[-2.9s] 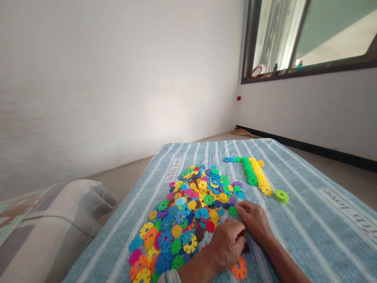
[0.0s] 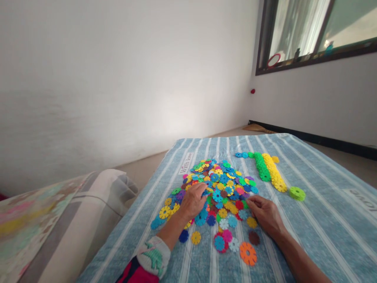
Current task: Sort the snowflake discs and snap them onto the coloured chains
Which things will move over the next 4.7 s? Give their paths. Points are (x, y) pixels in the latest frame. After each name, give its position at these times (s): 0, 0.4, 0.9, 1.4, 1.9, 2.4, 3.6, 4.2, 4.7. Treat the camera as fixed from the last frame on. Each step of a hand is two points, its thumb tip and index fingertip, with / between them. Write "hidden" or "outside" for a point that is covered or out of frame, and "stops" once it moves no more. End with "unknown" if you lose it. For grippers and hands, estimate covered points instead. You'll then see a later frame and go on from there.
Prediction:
pile of multicoloured snowflake discs: (215, 195) (212, 195) (212, 193) (209, 191) (211, 192) (209, 191) (211, 192) (208, 190) (207, 190)
left hand: (206, 197)/(209, 187) (189, 243)/(188, 205) (205, 222)/(199, 197) (220, 209)/(227, 197) (251, 250)/(254, 237) (237, 237)/(243, 225) (234, 228)/(237, 218) (238, 227)/(244, 220) (252, 259)/(257, 250)

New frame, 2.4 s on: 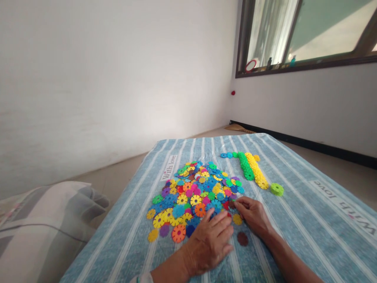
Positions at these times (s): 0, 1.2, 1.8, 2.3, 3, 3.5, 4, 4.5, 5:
left hand: (229, 245)/(233, 230) (224, 235)/(227, 224) (229, 234)/(234, 225) (244, 265)/(248, 254) (210, 210)/(210, 199) (194, 198)/(192, 191) (171, 190)/(172, 186) (172, 188)/(170, 186) (169, 185)/(167, 188)
right hand: (234, 203)/(233, 208) (234, 206)/(235, 211) (233, 203)/(233, 209) (233, 201)/(234, 207) (233, 202)/(233, 208) (234, 203)/(233, 209) (233, 202)/(233, 209) (238, 197)/(236, 200) (231, 191)/(235, 179)

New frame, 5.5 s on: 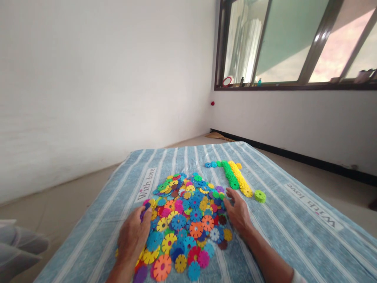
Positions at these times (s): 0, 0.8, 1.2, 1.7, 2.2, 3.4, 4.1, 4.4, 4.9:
small green snowflake disc: (222, 196) (222, 196) (222, 196) (215, 193) (215, 192) (217, 163) stops
right hand: (224, 200)/(224, 191) (226, 198)/(223, 200) (226, 199)/(225, 199) (218, 196)/(215, 194) (218, 197)/(214, 196) (221, 166)/(220, 165) (219, 163)/(220, 160) (225, 163)/(222, 162) (229, 192)/(227, 196)

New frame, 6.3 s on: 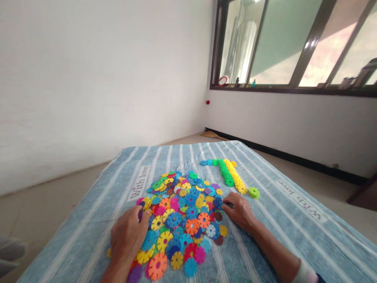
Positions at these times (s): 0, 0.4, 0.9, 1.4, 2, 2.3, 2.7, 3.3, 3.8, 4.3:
right hand: (224, 205)/(223, 207) (224, 205)/(223, 207) (225, 204)/(223, 207) (225, 204)/(223, 207) (225, 203)/(224, 208) (226, 204)/(224, 208) (225, 204)/(223, 208) (225, 204)/(223, 207) (225, 205)/(225, 206) (225, 234)/(227, 229)

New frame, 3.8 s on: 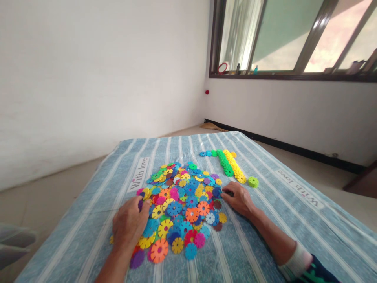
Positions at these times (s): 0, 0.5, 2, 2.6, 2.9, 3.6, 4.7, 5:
small yellow snowflake disc: (219, 182) (219, 182) (218, 183) (219, 182) (220, 184) (236, 156) stops
right hand: (223, 194)/(223, 195) (223, 221)/(225, 216) (219, 184)/(218, 184) (221, 183)/(223, 183) (221, 187)/(223, 186) (236, 159)/(237, 158) (235, 158)/(233, 154) (238, 157)/(235, 154)

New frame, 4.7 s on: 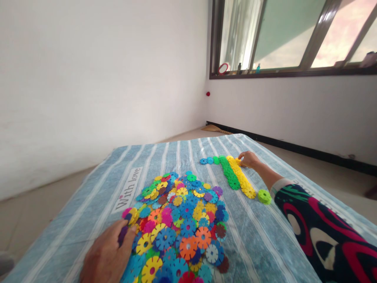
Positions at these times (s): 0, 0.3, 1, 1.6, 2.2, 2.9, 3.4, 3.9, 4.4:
small green snowflake disc: (225, 215) (225, 215) (225, 215) (225, 215) (223, 226) (224, 226) (224, 229) (203, 222) (197, 222)
left hand: (131, 227)/(127, 225) (131, 226)/(128, 222) (132, 226)/(130, 221) (133, 227)/(132, 220) stops
right hand: (242, 165)/(239, 160) (244, 163)/(241, 160) (222, 229)/(220, 233) (221, 231)/(220, 234) (226, 230)/(223, 231) (227, 234)/(218, 227) (228, 237)/(232, 238) (206, 226)/(211, 231) (201, 226)/(206, 231)

